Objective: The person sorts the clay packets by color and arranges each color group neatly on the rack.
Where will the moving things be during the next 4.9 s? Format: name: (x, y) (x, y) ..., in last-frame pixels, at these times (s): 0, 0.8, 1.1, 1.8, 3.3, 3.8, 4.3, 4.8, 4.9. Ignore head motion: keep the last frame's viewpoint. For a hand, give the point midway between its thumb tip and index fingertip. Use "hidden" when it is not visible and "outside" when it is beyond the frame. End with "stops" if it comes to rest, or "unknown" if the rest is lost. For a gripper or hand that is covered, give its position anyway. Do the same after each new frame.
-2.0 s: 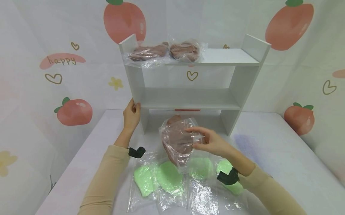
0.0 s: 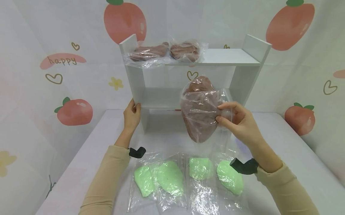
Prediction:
brown clay packet: (202, 110) (215, 90) (220, 82) (232, 61) (223, 58) (221, 56) stops
right hand: (217, 116) (231, 97) (236, 88) (247, 63) (234, 49) (233, 46) (237, 42) (246, 47) (248, 51)

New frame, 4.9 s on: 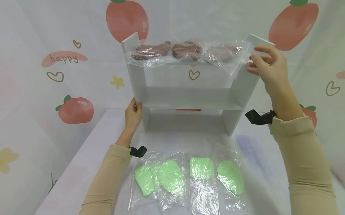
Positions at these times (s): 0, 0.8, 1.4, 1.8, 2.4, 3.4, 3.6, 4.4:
oval green clay packet: (231, 177) (231, 177) (231, 177) (231, 177) (231, 177) (230, 177) (229, 176) (227, 166)
right hand: (251, 51) (242, 88) (230, 118) (231, 134) (233, 149) (226, 162) (226, 164) (224, 154)

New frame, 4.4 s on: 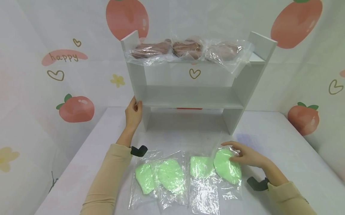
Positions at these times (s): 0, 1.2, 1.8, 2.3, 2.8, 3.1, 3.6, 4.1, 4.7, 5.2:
oval green clay packet: (227, 166) (219, 150) (216, 144) (206, 133) (197, 123) (191, 118) (182, 111) (176, 103) (170, 99) (164, 99)
right hand: (225, 154) (220, 137) (219, 134) (211, 126) (202, 115) (195, 111) (186, 105) (179, 97) (171, 95) (165, 95)

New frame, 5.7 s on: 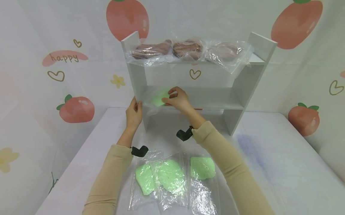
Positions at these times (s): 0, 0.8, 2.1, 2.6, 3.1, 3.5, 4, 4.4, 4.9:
right hand: (163, 96) (160, 97) (176, 107) (185, 120) (199, 140) (204, 153) (204, 160) (203, 163) (203, 165)

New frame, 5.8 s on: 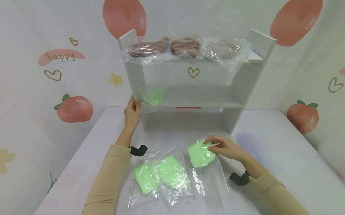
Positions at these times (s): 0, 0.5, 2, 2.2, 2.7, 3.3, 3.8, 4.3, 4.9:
square green clay packet: (203, 158) (206, 150) (207, 126) (205, 123) (201, 115) (196, 105) (189, 100) (183, 96) (181, 96)
right hand: (205, 148) (211, 142) (214, 127) (213, 124) (208, 117) (204, 106) (196, 99) (189, 93) (187, 93)

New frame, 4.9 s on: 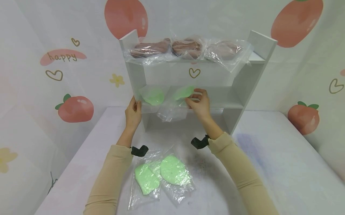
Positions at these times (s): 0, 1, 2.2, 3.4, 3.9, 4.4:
right hand: (188, 94) (185, 95) (193, 106) (191, 138) (183, 154) (179, 163)

